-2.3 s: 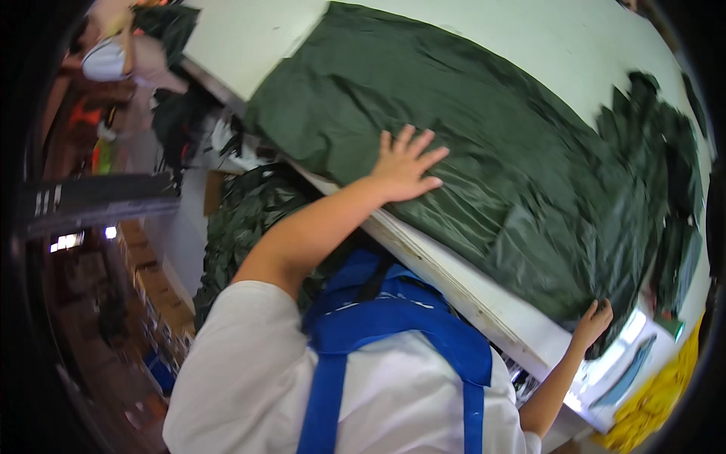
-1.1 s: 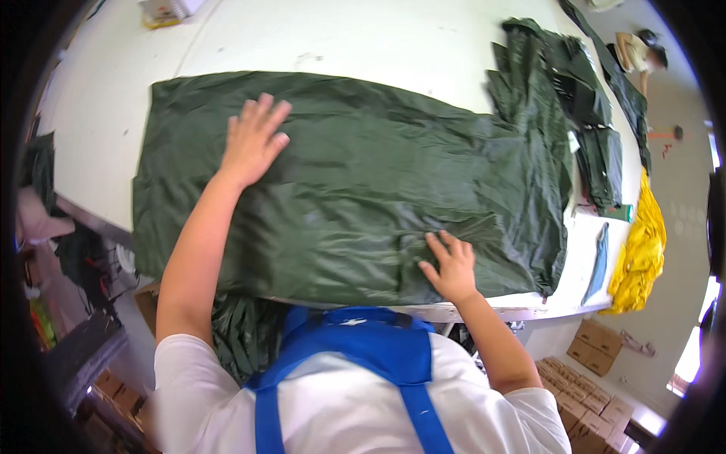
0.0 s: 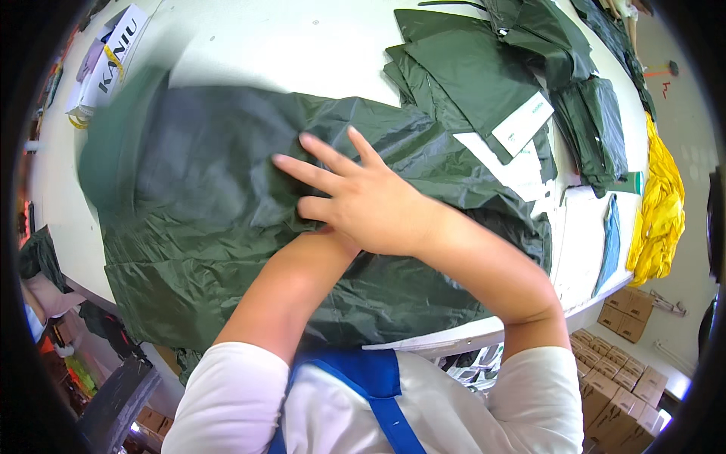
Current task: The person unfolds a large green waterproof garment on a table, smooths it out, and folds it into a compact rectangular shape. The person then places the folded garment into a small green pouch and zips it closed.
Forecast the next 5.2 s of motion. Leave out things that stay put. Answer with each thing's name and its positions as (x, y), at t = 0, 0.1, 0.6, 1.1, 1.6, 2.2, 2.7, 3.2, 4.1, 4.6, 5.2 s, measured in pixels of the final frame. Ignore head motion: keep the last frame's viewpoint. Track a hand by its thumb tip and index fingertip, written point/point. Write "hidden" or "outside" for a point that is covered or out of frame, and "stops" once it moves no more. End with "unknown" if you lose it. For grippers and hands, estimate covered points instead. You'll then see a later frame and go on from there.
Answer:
large green waterproof garment: (318, 216) (314, 226) (334, 245) (270, 264) (207, 295) (233, 285) (266, 253) (247, 251) (249, 240) (212, 304) (299, 304)
left hand: (438, 192)/(442, 160) (430, 210)/(432, 180) (389, 128)/(375, 122) (192, 193)/(166, 185) (220, 313)/(225, 276) (224, 277)/(223, 261) (169, 201)/(169, 199) (173, 202)/(163, 196) (180, 166)/(175, 164) (144, 274)/(142, 273) (238, 341)/(243, 320)
right hand: (342, 212)/(317, 184) (361, 231)/(340, 199) (518, 237)/(514, 231) (450, 257)/(448, 245) (274, 316)/(264, 270) (308, 261)/(312, 251) (427, 169)/(435, 140) (397, 116)/(417, 122) (398, 121)/(411, 120) (476, 275)/(478, 271) (440, 326)/(434, 315)

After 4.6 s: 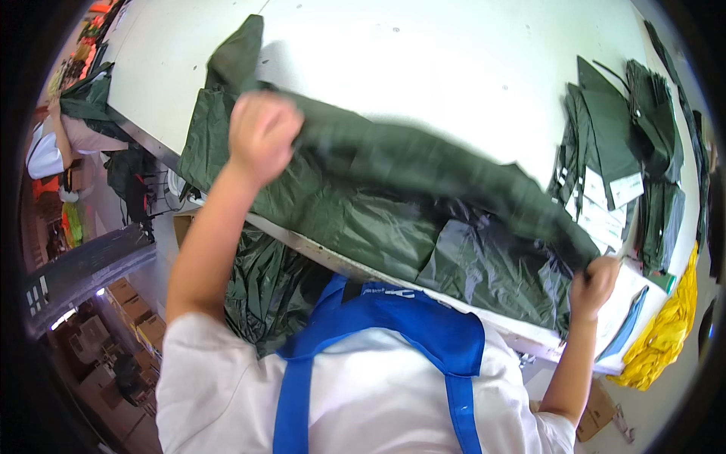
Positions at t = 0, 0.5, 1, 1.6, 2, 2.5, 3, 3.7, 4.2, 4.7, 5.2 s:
large green waterproof garment: (380, 193) (429, 236) (446, 238) (389, 210) (404, 227) (401, 226) (358, 207) (363, 241) (520, 256) (527, 274) (517, 274)
left hand: (289, 126)/(295, 122) (327, 251)/(360, 230) (320, 234)/(358, 226) (323, 241)/(349, 221) (374, 263)/(383, 225) (314, 233)/(305, 207) (233, 189)/(218, 184) (164, 185)/(166, 150) (525, 315)/(555, 306) (416, 291)/(451, 274) (359, 263)/(405, 242)
right hand: (582, 269)/(589, 264) (520, 308)/(525, 296) (587, 264)/(588, 262) (438, 285)/(446, 256) (445, 272)/(454, 257) (428, 289)/(445, 257) (418, 283)/(419, 257) (388, 280)/(406, 256) (377, 288)/(377, 263) (590, 307)/(587, 303) (586, 294)/(578, 299)

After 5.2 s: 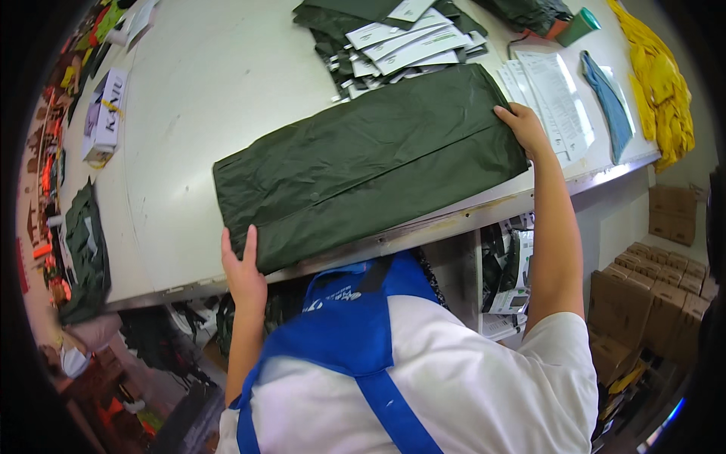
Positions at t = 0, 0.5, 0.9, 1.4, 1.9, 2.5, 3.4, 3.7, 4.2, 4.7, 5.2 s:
large green waterproof garment: (369, 165) (353, 182) (348, 188) (353, 189) (354, 190) (370, 191) (426, 173) (418, 178) (405, 182) (450, 168) (468, 173)
left hand: (250, 268)/(252, 228) (229, 179)/(229, 172) (243, 196)/(233, 193) (220, 211)/(218, 214) (230, 205)/(220, 205) (274, 245)/(266, 214) (457, 97)/(466, 88) (413, 112)/(431, 108) (445, 111)/(443, 99) (463, 110)/(479, 72) (468, 109)/(489, 62)
right hand: (494, 109)/(499, 123) (486, 109)/(497, 110) (476, 115)/(483, 117) (477, 116)/(483, 119) (479, 124)/(486, 127) (511, 144)/(519, 143) (508, 202)/(517, 192) (469, 225)/(473, 212) (482, 210)/(477, 207) (509, 235)/(501, 201) (501, 257)/(542, 216)

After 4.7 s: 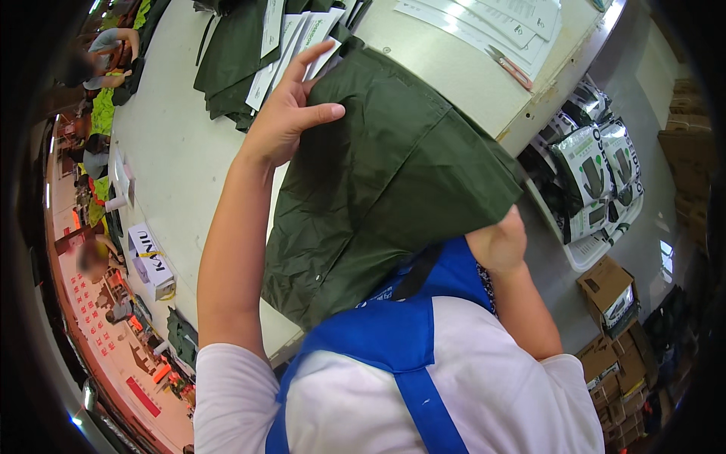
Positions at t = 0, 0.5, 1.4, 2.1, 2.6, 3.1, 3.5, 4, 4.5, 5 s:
large green waterproof garment: (374, 182) (374, 191) (371, 192) (384, 184) (380, 175) (371, 180) (361, 188) (362, 188) (350, 202) (364, 208)
left hand: (342, 113)/(336, 53) (335, 118)/(321, 44) (315, 119)/(332, 120) (395, 113)/(408, 60) (379, 79)/(381, 66) (355, 107)/(373, 72) (327, 123)/(350, 76) (326, 126)/(350, 74) (354, 96)/(356, 88) (348, 123)/(328, 93)
right hand: (496, 205)/(476, 159) (470, 260)/(531, 154) (473, 217)/(526, 186) (470, 204)/(526, 155) (506, 171)/(512, 135) (495, 172)/(507, 147) (492, 167)/(490, 138) (471, 186)/(485, 137) (459, 162)/(461, 152) (381, 131)/(385, 95)

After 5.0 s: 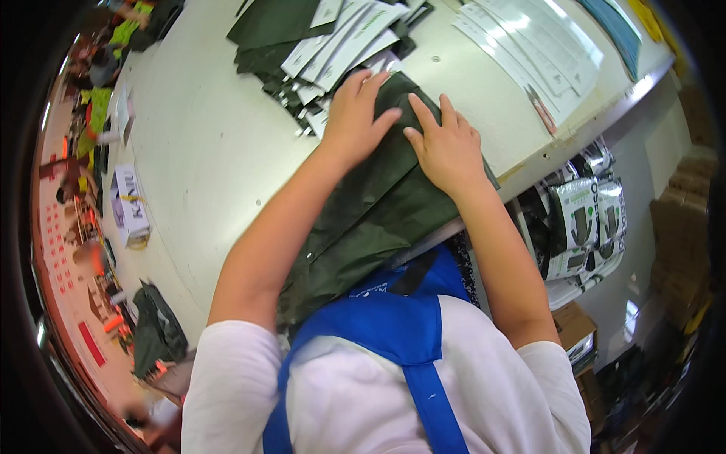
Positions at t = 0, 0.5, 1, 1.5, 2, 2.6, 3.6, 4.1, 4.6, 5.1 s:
large green waterproof garment: (380, 199) (345, 217) (316, 233) (395, 152) (388, 163) (359, 176) (331, 192) (320, 203) (328, 209) (318, 222)
left hand: (390, 113)/(380, 79) (285, 255)/(267, 239) (239, 288)/(236, 264) (385, 245)/(361, 187) (339, 230)/(335, 199) (305, 233)/(335, 214) (351, 249)/(366, 225) (327, 253)/(326, 234) (343, 255)/(355, 243) (374, 247)/(386, 239)
right hand: (418, 131)/(432, 100) (412, 124)/(412, 91) (331, 211)/(332, 182) (388, 172)/(370, 166) (456, 135)/(462, 139) (422, 155)/(428, 160) (387, 218)/(388, 205) (353, 141)/(369, 151) (359, 184)/(373, 175) (370, 278)/(339, 212)

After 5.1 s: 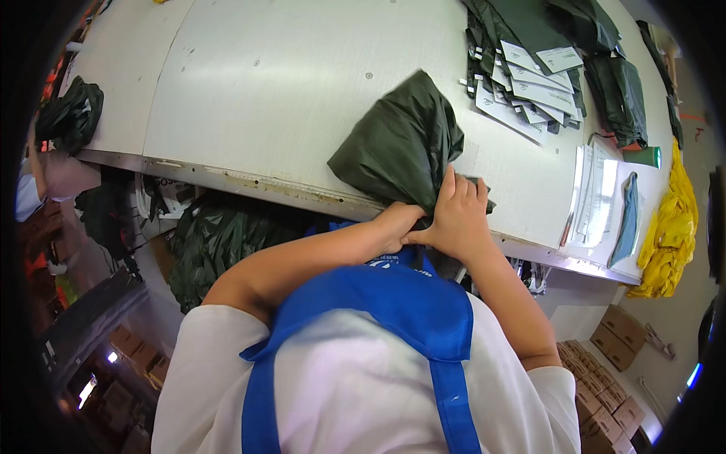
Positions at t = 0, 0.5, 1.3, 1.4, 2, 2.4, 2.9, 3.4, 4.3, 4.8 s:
large green waterproof garment: (408, 148) (386, 189) (471, 192) (485, 197) (472, 183) (414, 231) (431, 226) (397, 244) (375, 189) (371, 197)
small green pouch with label: (493, 91) (493, 91) (505, 76) (484, 67) (373, 131) (366, 118) (372, 143) (342, 155) (362, 123) (361, 119)
left hand: (431, 209)/(437, 210) (379, 143)/(391, 129) (474, 81)/(462, 77) (438, 85)/(428, 84) (338, 192)/(328, 162) (362, 164)/(373, 155) (375, 204)/(382, 199) (433, 212)/(435, 208) (317, 196)/(346, 167) (362, 177)/(353, 135)
right hand: (413, 230)/(456, 165) (449, 250)/(440, 198) (479, 259)/(493, 237) (490, 261)/(505, 238) (481, 232)/(490, 216) (459, 283)/(463, 254) (439, 238)/(447, 226) (404, 217)/(414, 208) (403, 152)/(418, 161) (398, 160)/(405, 165)

